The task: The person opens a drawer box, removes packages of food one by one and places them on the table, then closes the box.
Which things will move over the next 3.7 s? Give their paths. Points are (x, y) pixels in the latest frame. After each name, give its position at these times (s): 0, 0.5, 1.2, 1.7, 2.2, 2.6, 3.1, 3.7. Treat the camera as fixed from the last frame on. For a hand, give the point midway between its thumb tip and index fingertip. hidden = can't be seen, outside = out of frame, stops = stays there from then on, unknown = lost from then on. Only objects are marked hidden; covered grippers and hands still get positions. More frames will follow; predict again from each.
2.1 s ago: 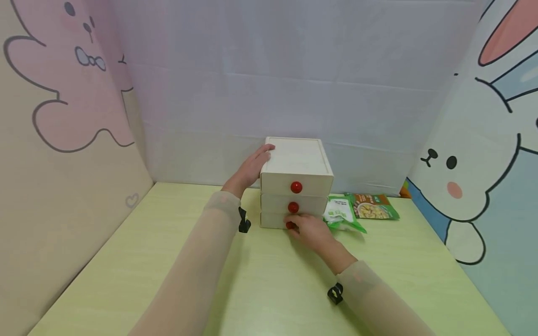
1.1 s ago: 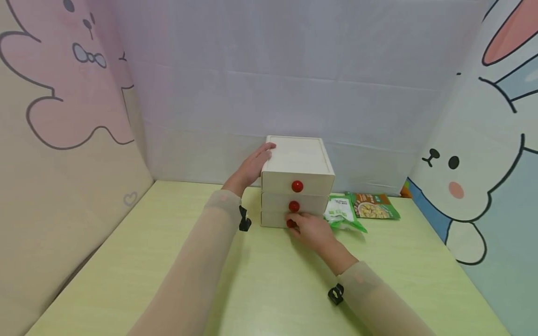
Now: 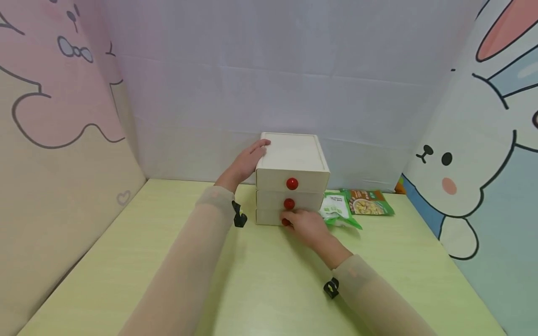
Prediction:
cream drawer with red knob: (280, 217) (279, 218) (280, 220) (280, 223) (281, 226) (281, 230) (281, 232) hidden
right hand: (283, 224) (284, 224) (286, 228) (285, 231) (285, 236) (285, 239) (286, 242) unknown

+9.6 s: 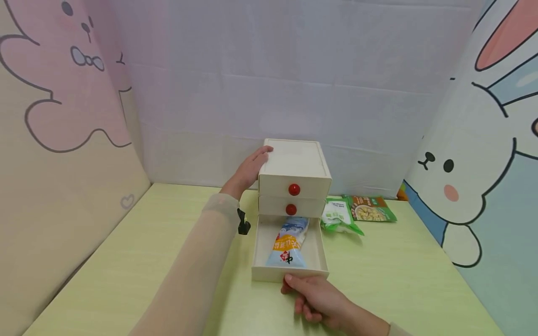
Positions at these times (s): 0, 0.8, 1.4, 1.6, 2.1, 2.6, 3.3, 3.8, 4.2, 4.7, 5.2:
light blue and orange snack packet: (288, 242) (288, 242) (287, 241) (287, 241) (286, 238) (289, 238) (294, 238) (319, 232) (348, 220) (373, 213) (387, 217)
right hand: (282, 288) (296, 242) (291, 252) (290, 253) (292, 243) (294, 241) (295, 239) (319, 229) (350, 216) (373, 208) (396, 210)

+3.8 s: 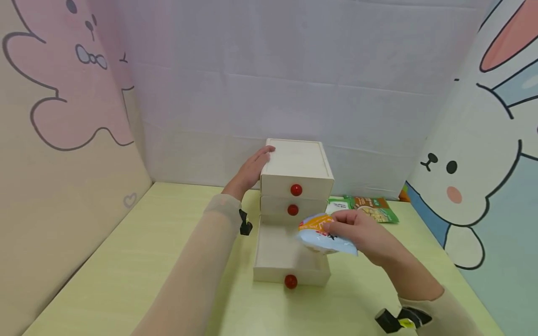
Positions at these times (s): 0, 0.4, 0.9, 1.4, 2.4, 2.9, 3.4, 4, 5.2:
light blue and orange snack packet: (324, 233) (352, 222) (376, 214) (390, 218) (391, 232) (395, 234) stops
right hand: (322, 230) (353, 217) (375, 209) (398, 211) (398, 232) (386, 240) (384, 244) (368, 238) (298, 288)

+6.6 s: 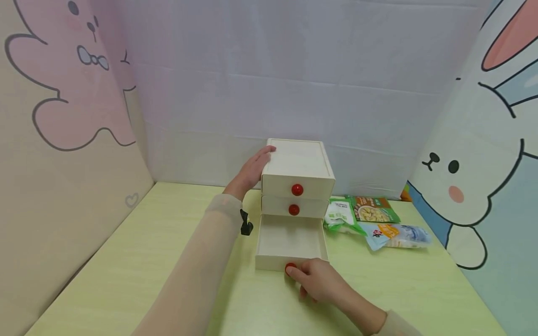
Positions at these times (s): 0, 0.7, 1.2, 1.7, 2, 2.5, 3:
cream drawer with red knob: (287, 260) (287, 250) (287, 248) (285, 247) (286, 243) (286, 237) hidden
right hand: (290, 278) (288, 264) (290, 263) (289, 261) (289, 257) (291, 251) unknown

